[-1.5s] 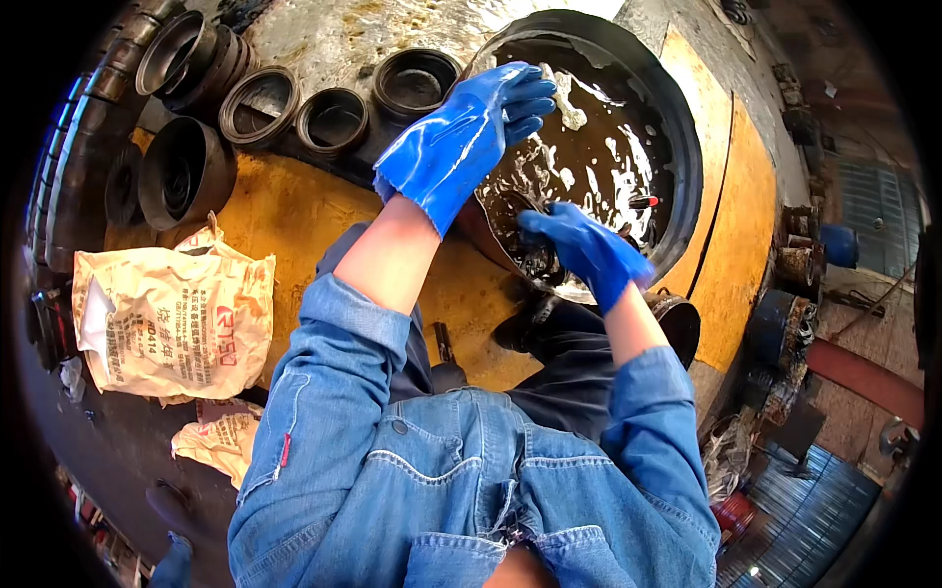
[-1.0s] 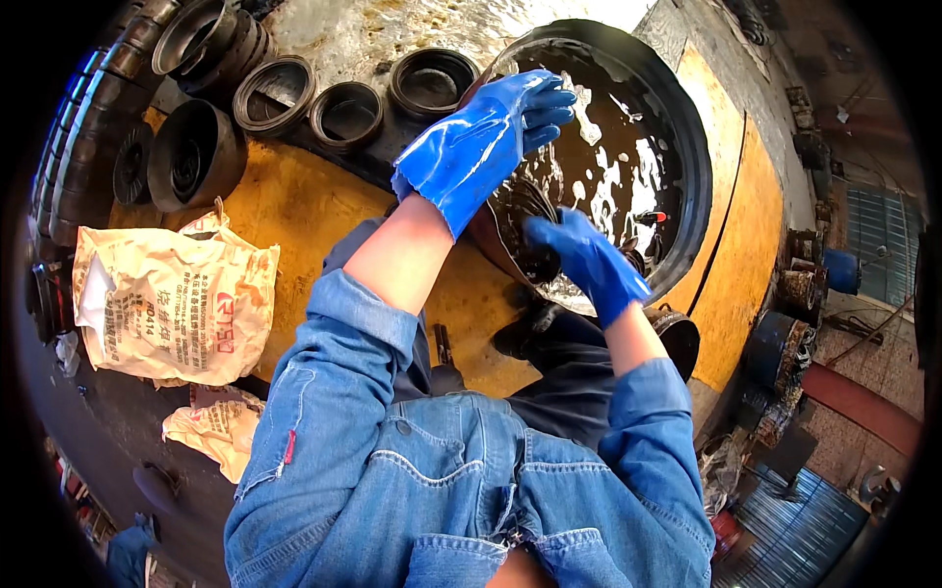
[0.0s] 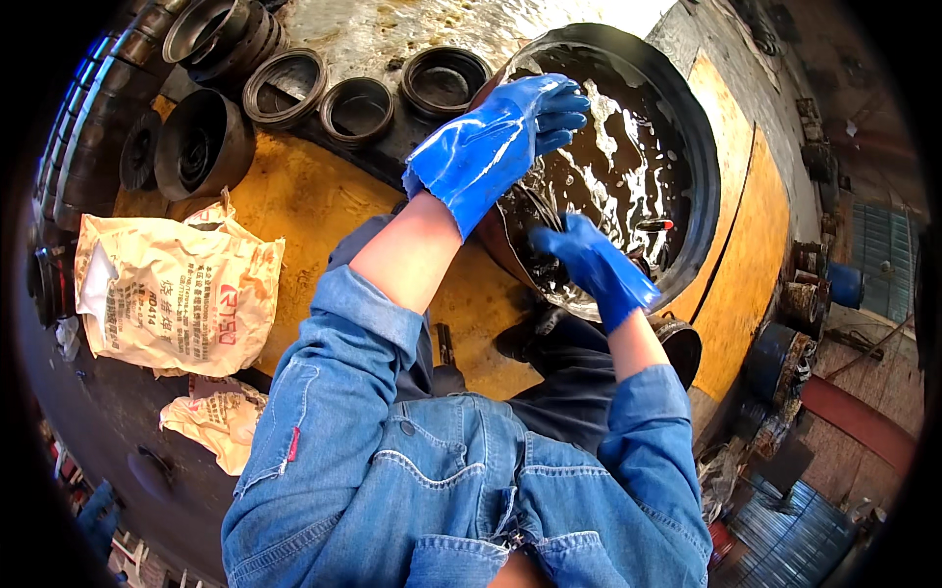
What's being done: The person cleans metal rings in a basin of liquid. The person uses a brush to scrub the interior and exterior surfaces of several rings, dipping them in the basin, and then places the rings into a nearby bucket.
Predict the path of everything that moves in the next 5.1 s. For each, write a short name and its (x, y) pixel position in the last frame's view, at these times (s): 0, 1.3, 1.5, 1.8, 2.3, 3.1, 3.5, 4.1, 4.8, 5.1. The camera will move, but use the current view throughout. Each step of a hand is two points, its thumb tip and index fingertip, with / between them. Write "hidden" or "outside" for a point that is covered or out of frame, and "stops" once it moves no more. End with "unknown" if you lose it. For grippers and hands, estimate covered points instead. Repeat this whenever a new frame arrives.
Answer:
stack of dark metal rings: (539, 225) (544, 206) (533, 218) (546, 206) (545, 203) (527, 203) (527, 209) (568, 208) (553, 208) (548, 202)
brush with red-tipped black handle: (656, 225) (656, 225) (656, 225) (656, 225) (656, 225) (656, 225) (656, 225) (656, 225) (630, 219) (617, 216)
left hand: (554, 78)/(573, 88) (556, 73)/(575, 85) (555, 77)/(573, 89) (558, 78)/(577, 89) (552, 79)/(573, 88) (559, 82)/(577, 95) (554, 88)/(571, 99) (583, 198)/(592, 193) (569, 206)/(565, 202) (568, 205)/(566, 199)
right hand: (534, 231)/(553, 223) (539, 232)/(538, 228) (538, 204)/(551, 201) (544, 234)/(542, 231) (534, 234)/(535, 228) (527, 197)/(538, 195) (538, 225)/(537, 206) (548, 219)/(546, 204) (636, 215)/(646, 215) (628, 210)/(621, 212)

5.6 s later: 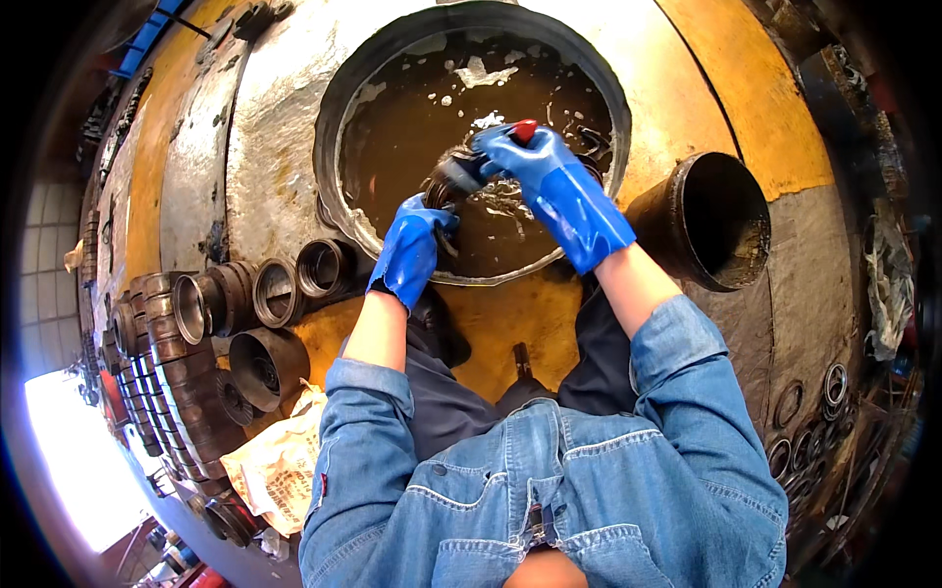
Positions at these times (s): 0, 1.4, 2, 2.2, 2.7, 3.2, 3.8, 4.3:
stack of dark metal rings: (446, 198) (443, 218) (470, 209) (485, 171) (440, 212) (448, 204) (458, 221) (474, 170)
brush with red-tipped black handle: (486, 156) (480, 245) (510, 210) (537, 150) (484, 156) (498, 139) (506, 146) (556, 131)
left hand: (449, 213)/(460, 197) (432, 193)/(449, 193) (462, 189)/(481, 191) (484, 177)/(492, 172) (448, 206)/(456, 190) (450, 215)/(455, 187) (475, 207)/(477, 203) (486, 197)/(488, 186)
right hand: (486, 143)/(483, 151) (471, 252)/(463, 243) (515, 214)/(525, 210) (531, 154)/(547, 160) (480, 153)/(471, 160) (478, 146)/(484, 165) (501, 139)/(511, 157) (542, 127)/(552, 138)

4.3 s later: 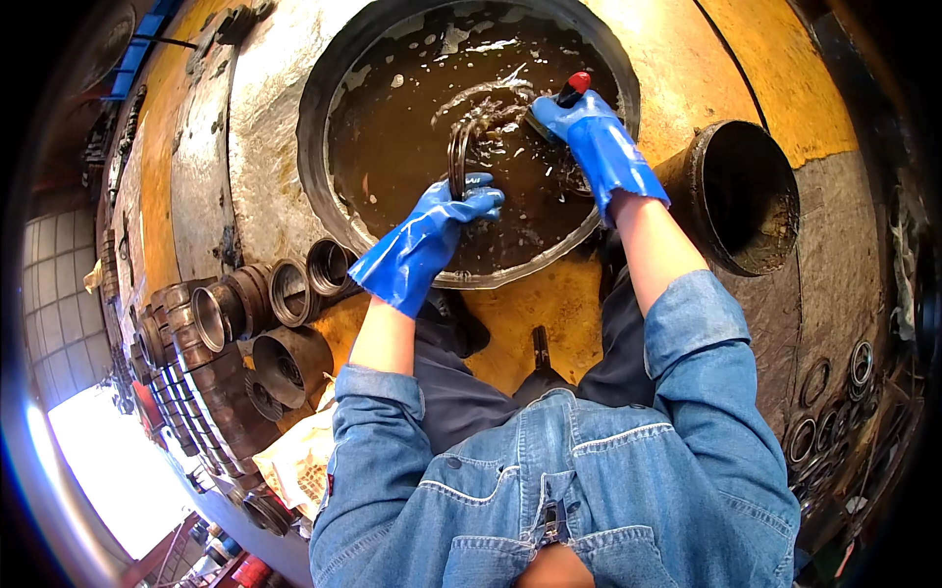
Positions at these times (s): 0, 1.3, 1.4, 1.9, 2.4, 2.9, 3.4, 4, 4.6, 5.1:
stack of dark metal rings: (468, 159) (464, 197) (467, 202) (464, 173) (456, 186) (454, 184) (454, 143) (441, 206) (449, 195) (472, 147)
brush with red-tipped black handle: (553, 109) (518, 134) (526, 133) (552, 108) (500, 131) (500, 130) (544, 95) (470, 141) (485, 133) (546, 104)
left hand: (483, 188)/(486, 174) (468, 203)/(472, 195) (482, 196)/(480, 205) (474, 197)/(476, 185) (454, 207)/(457, 191) (457, 205)/(459, 189) (471, 177)/(473, 165) (452, 211)/(455, 191) (460, 200)/(463, 191) (481, 181)/(481, 171)
right hand: (538, 105)/(552, 114) (500, 135)/(516, 140) (507, 132)/(526, 136) (534, 104)/(551, 124) (478, 129)/(491, 141) (481, 131)/(494, 142) (540, 96)/(546, 115) (454, 147)/(470, 161) (473, 141)/(486, 153) (531, 102)/(549, 111)

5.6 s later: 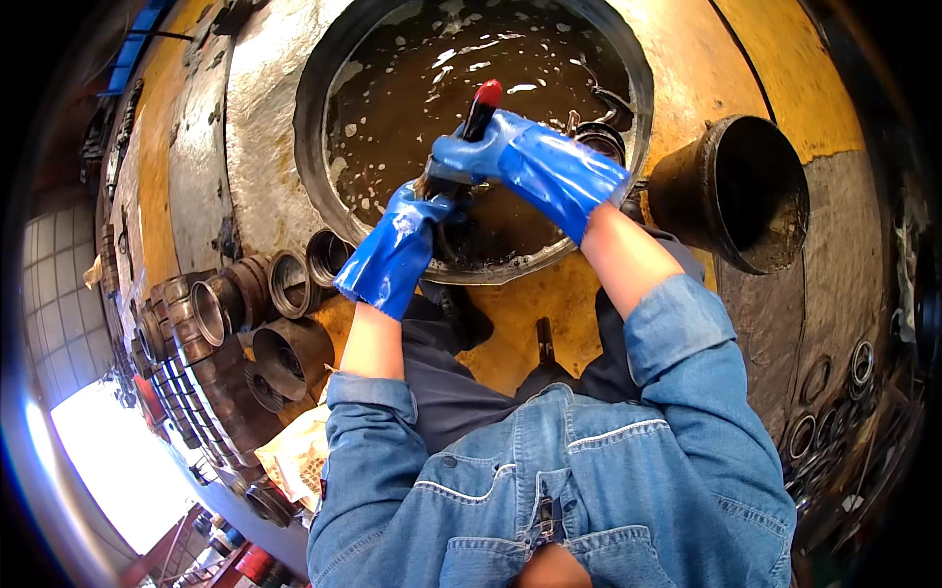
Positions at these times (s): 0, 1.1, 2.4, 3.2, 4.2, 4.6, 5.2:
stack of dark metal rings: (442, 209) (464, 138) (454, 188) (460, 175) (451, 159) (409, 157) (447, 138)
brush with red-tipped black handle: (467, 141) (538, 93) (504, 120) (517, 105) (517, 120) (455, 126) (483, 164)
left hand: (455, 196)/(462, 179) (472, 180)/(477, 166) (462, 198)/(466, 180) (472, 187)/(477, 173) (432, 172)/(439, 158) (379, 149)/(392, 131) (436, 143)/(448, 135)
right hand: (443, 148)/(460, 158) (525, 94)/(536, 97) (489, 129)/(496, 149) (502, 102)/(512, 120) (495, 123)/(508, 134) (439, 126)/(437, 115) (474, 171)/(463, 176)

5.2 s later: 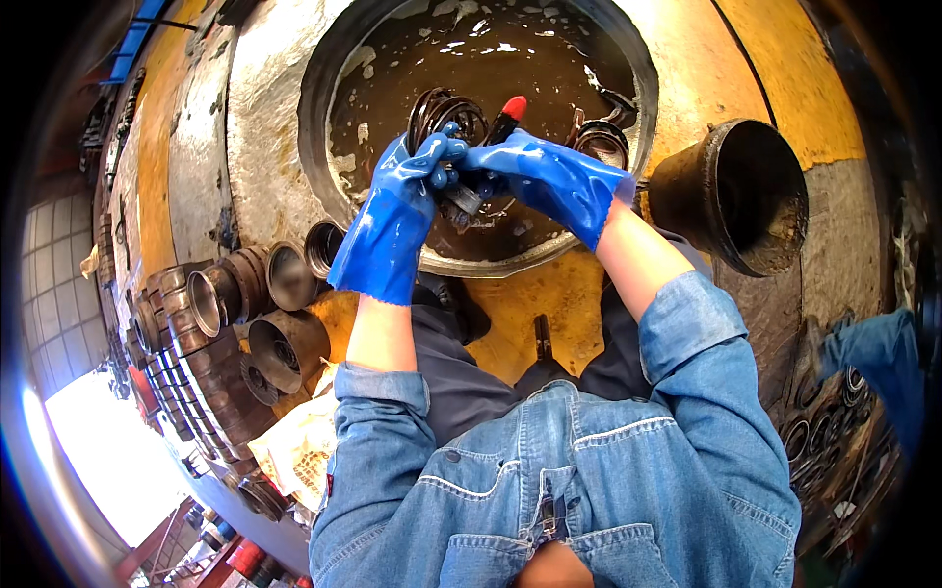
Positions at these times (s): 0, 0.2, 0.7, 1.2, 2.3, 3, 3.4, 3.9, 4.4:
stack of dark metal rings: (447, 132) (445, 148) (473, 188) (449, 196) (468, 160) (452, 194) (455, 190) (468, 146) (446, 210)
brush with red-tipped black handle: (483, 159) (513, 122) (503, 147) (479, 173) (535, 98) (481, 122) (486, 116) (559, 87) (473, 134)
left hand: (437, 137)/(449, 129) (450, 154)/(455, 146) (455, 189)/(462, 172) (431, 177)/(427, 165) (480, 183)/(477, 162) (461, 188)/(469, 177) (471, 190)/(472, 170) (491, 172)/(493, 156) (462, 188)/(468, 171)
right hand: (474, 166)/(463, 170) (499, 137)/(501, 145) (486, 164)/(507, 169) (460, 190)/(480, 194) (519, 90)/(532, 118) (458, 125)/(466, 140) (470, 119)/(479, 133) (544, 81)/(558, 104) (459, 129)/(469, 144)

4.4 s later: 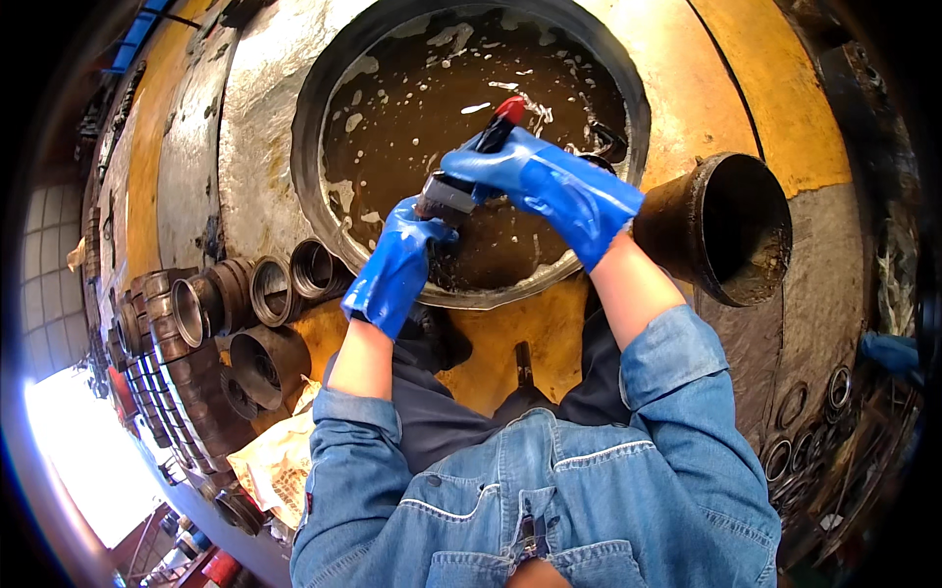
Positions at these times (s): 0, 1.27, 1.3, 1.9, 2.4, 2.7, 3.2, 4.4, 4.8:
stack of dark metal rings: (439, 235) (457, 195) (457, 194) (451, 195) (458, 201) (452, 216) (472, 174) (450, 198) (464, 200)
brush with red-tipped black handle: (471, 162) (509, 154) (506, 158) (518, 128) (511, 136) (479, 155) (551, 122) (499, 135) (508, 141)
left hand: (456, 214)/(462, 197) (454, 206)/(458, 198) (457, 206)/(461, 202) (450, 209)/(456, 200) (458, 210)/(463, 194) (461, 208)/(469, 192) (488, 191)/(494, 182) (456, 217)/(463, 188) (459, 210)/(465, 218)
right hand: (457, 157)/(466, 172) (498, 159)/(513, 159) (500, 172)/(512, 166) (501, 129)/(505, 142) (490, 147)/(500, 163) (461, 153)/(477, 168) (547, 118)/(551, 134) (481, 143)/(492, 149) (500, 150)/(512, 150)

